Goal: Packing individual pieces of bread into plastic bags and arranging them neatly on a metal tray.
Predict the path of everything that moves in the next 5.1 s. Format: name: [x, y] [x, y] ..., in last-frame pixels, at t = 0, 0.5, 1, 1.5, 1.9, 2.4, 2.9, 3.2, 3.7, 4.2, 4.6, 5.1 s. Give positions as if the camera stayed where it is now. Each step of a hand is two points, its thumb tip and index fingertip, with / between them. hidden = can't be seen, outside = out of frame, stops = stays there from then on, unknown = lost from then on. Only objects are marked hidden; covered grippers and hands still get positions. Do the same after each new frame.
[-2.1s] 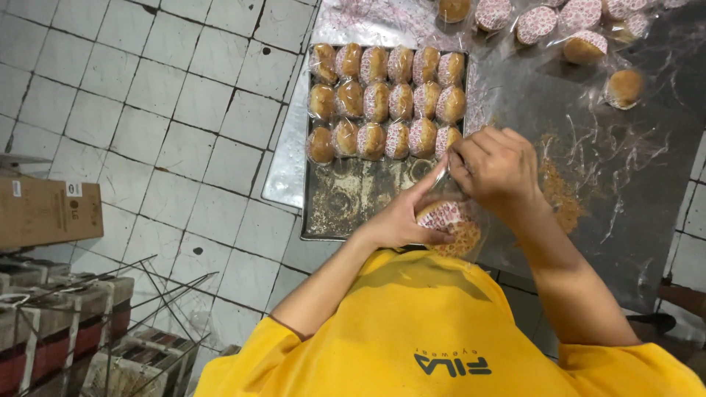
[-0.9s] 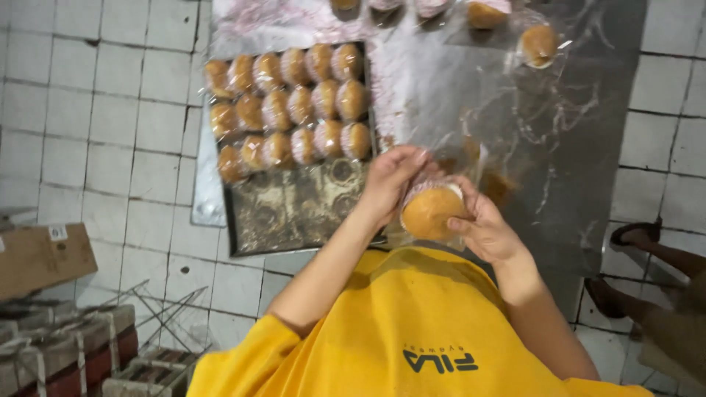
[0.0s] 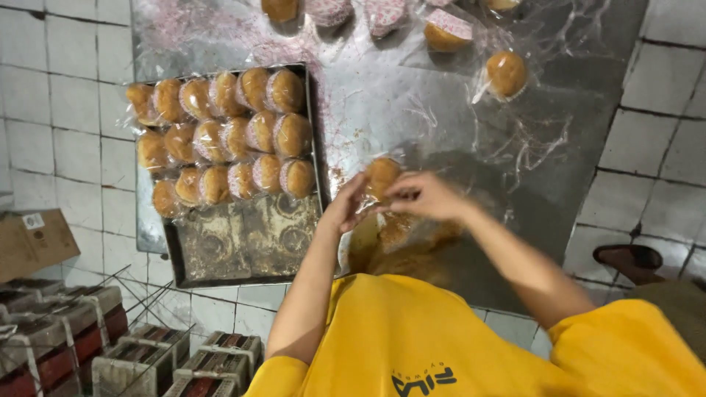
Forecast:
bagged bun in pink patterned liner: [382, 179] [293, 213] [181, 225] [178, 232] stops
bagged bun in pink patterned liner: [505, 74] [478, 118] [340, 224] [198, 287] [199, 283] [259, 323] [258, 319] [316, 270] [359, 291] [387, 186] [344, 219] [205, 215]
left hand: [367, 162]/[378, 159] [286, 229]/[285, 211] [188, 233]/[154, 231] [202, 303]/[190, 249] [202, 295]/[202, 249] [257, 341]/[244, 269] [258, 317]/[257, 271] [314, 318]/[270, 241] [343, 241]/[344, 234] [372, 189]/[368, 187] [318, 233]/[316, 232] [187, 243]/[160, 225]
right hand: [398, 195]/[392, 176] [464, 117]/[485, 95] [344, 215]/[349, 213] [246, 293]/[231, 252] [237, 295]/[238, 284] [256, 265]/[258, 263] [416, 241]/[430, 220] [322, 282]/[340, 239] [398, 249]/[406, 245] [398, 195]/[408, 192] [351, 219]/[342, 205] [192, 227]/[209, 201]

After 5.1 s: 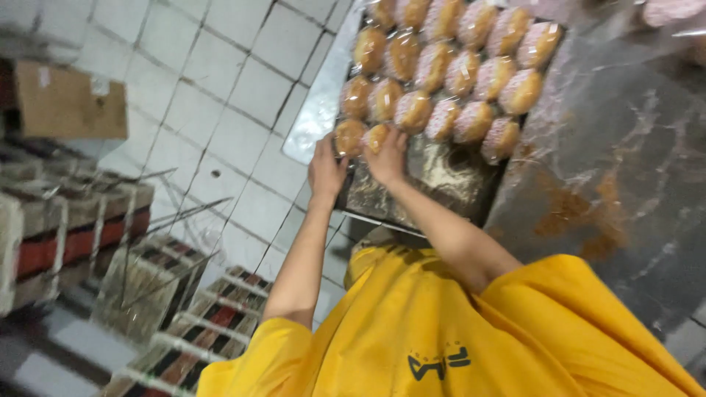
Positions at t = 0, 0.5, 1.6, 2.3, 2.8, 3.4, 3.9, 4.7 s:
bagged bun in pink patterned liner: [664, 2] [664, 2] [524, 199] [494, 240] [535, 205] [577, 242] [580, 149] [524, 149]
bagged bun in pink patterned liner: outside outside outside outside outside outside outside [683, 69]
left hand: [346, 161]/[333, 132] [381, 172]/[383, 134] [583, 212]/[583, 164] [525, 274]/[553, 194] [588, 255]/[575, 165] [606, 187]/[601, 185] [563, 138]/[556, 129] [535, 141]/[518, 119]
right hand: [360, 147]/[387, 127] [556, 77]/[559, 67] [589, 215]/[611, 188] outside [516, 248]/[567, 199] [665, 221]/[667, 221] [628, 153]/[634, 158] [642, 80]/[669, 49]

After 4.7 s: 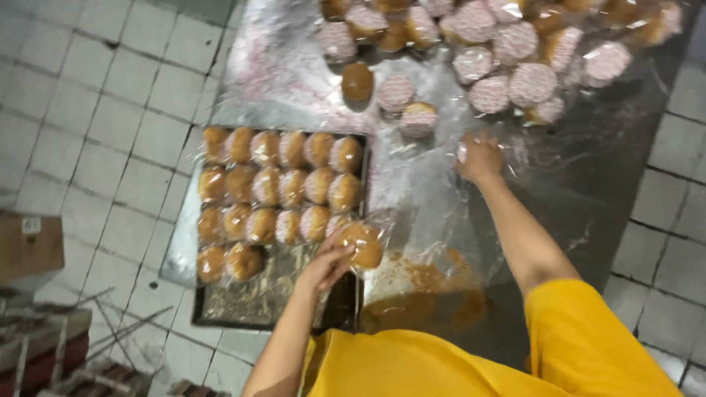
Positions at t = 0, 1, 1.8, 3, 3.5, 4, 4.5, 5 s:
bagged bun in pink patterned liner: [360, 246] [258, 266] stops
bagged bun in pink patterned liner: [477, 154] [289, 305] [337, 370] [445, 273] [386, 331] [251, 362] [191, 307] [291, 290]
left hand: [356, 242]/[351, 220] [299, 348]/[289, 268] [331, 382]/[338, 301] [435, 266]/[431, 228] [358, 263]/[369, 263] [199, 296]/[218, 297] [132, 275]/[139, 275] [241, 302]/[240, 283]
right hand: [452, 167]/[463, 140] [314, 296]/[315, 281] [349, 320]/[350, 313] [468, 280]/[456, 256] [419, 278]/[426, 280] [288, 332]/[298, 300] [231, 273]/[241, 275] [290, 304]/[289, 292]

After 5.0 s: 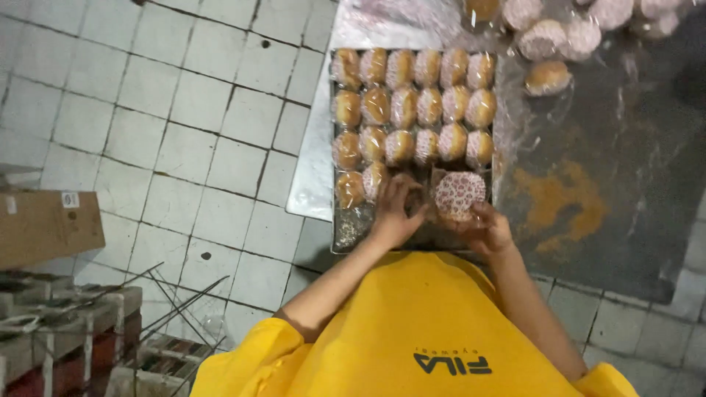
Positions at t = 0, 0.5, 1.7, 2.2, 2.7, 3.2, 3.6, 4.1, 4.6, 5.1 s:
bagged bun in pink patterned liner: [460, 196] [424, 182] stops
bagged bun in pink patterned liner: [547, 77] [547, 77] [501, 146] [486, 192] [487, 234] [485, 237] [545, 193] [550, 233] [537, 209] [534, 228]
left hand: [423, 207]/[422, 188] [404, 190]/[408, 177] [567, 156]/[546, 142] [534, 216]/[518, 158] [520, 259]/[504, 179] [510, 236]/[495, 192] [576, 214]/[525, 162] [559, 192]/[551, 185] [529, 184]/[518, 179] [504, 204]/[494, 188]
right hand: [471, 206]/[459, 198] [417, 194]/[438, 171] [574, 209]/[576, 175] [571, 179]/[572, 170] [505, 177]/[512, 174] [588, 203]/[594, 195] [552, 210]/[562, 198] [606, 202]/[611, 202] [591, 175]/[603, 185] [588, 194]/[599, 201]

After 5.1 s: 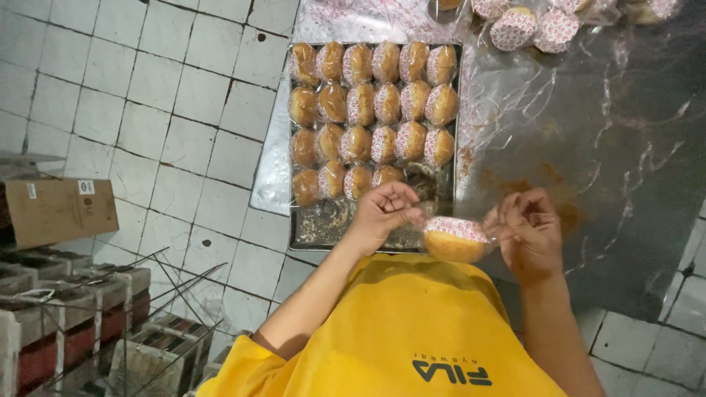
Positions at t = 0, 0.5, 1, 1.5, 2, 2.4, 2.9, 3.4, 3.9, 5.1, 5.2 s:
bagged bun in pink patterned liner: [455, 238] [423, 224] [435, 202] [411, 176] [416, 179] stops
bagged bun in pink patterned liner: [513, 29] [513, 29] [513, 29] [513, 29] [513, 27] [508, 72] [481, 184] [425, 205] [360, 202] [345, 244] [347, 251]
bagged bun in pink patterned liner: [556, 30] [556, 30] [556, 30] [556, 30] [556, 30] [558, 52] [545, 67] stops
left hand: [420, 213]/[414, 195] [407, 183]/[406, 181] [405, 207]/[396, 184] [363, 196]/[372, 180] [418, 204]/[416, 169] [511, 172]/[479, 128] [503, 195]/[485, 157] [412, 226]/[405, 162] [352, 230]/[336, 175] [338, 259]/[338, 196] [347, 278]/[344, 196]
right hand: [508, 204]/[520, 212] [474, 190]/[487, 195] [450, 197]/[437, 182] [399, 183]/[423, 165] [507, 49]/[527, 18] [513, 74]/[533, 50] [503, 191]/[513, 167] [421, 228]/[429, 181] [352, 232]/[369, 179] [367, 209]/[374, 198] [346, 211]/[349, 202]

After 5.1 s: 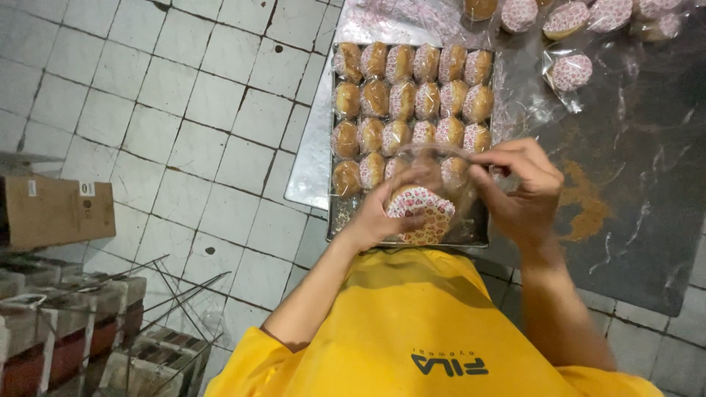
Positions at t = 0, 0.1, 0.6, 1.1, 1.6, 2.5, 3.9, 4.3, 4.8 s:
bagged bun in pink patterned liner: [420, 214] [425, 220] [452, 234] [494, 226] [520, 244] [498, 173] [479, 173] stops
bagged bun in pink patterned liner: [570, 72] [570, 72] [570, 72] [570, 72] [570, 72] [570, 72] [575, 81] [585, 181] [492, 216]
left hand: [426, 222]/[422, 163] [441, 237]/[433, 160] [451, 246]/[451, 171] [502, 246]/[493, 191] [502, 190]/[505, 191] [392, 199]/[391, 162] [553, 189]/[544, 154] [587, 208]/[580, 156] [501, 230]/[482, 186]
right hand: [462, 169]/[468, 158] [435, 174]/[439, 165] [595, 151]/[582, 157] [478, 249]/[505, 212] [550, 227]/[557, 231] [480, 186]/[513, 169] [567, 91]/[585, 68] [643, 171]/[588, 194] [516, 220]/[509, 201]

